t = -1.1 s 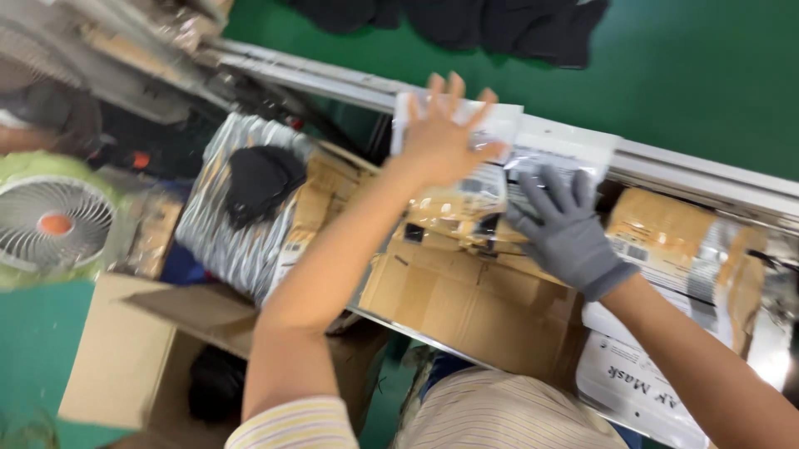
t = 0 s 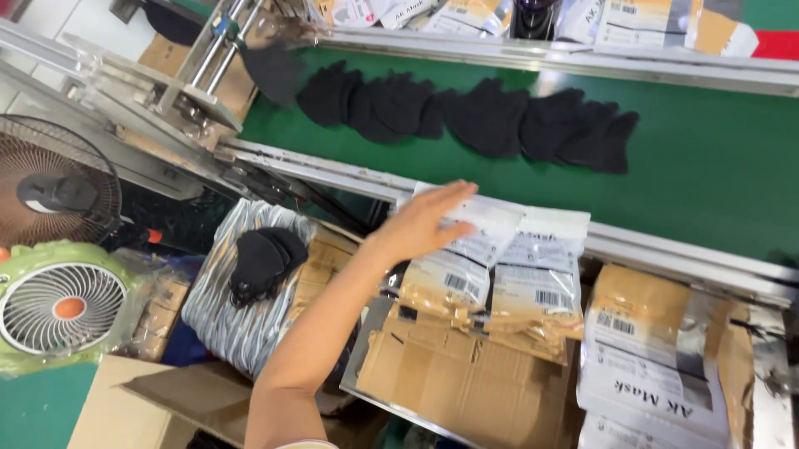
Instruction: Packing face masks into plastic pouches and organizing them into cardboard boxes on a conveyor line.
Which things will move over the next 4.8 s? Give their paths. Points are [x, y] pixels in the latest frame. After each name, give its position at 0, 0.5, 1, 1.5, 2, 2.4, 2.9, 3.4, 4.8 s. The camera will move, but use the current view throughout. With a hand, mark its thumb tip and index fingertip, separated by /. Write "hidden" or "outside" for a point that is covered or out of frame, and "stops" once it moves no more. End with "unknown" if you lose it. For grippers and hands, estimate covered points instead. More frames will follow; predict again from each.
bunch of black face masks: [375, 105] [385, 101] [418, 89] [483, 76] [502, 49] [542, 72] [713, 130] outside [729, 344]
bunch of black face masks: [539, 127] [539, 127] [539, 127] [551, 120] [725, 185] outside outside outside [677, 337]
left hand: [471, 231]/[473, 187] [359, 130]/[364, 103] [420, 143]/[427, 104] [502, 170]/[513, 119] [477, 75]/[475, 37] [488, 111]/[516, 83] [569, 138]/[601, 108] [692, 266]/[691, 216] [607, 308]/[675, 256]

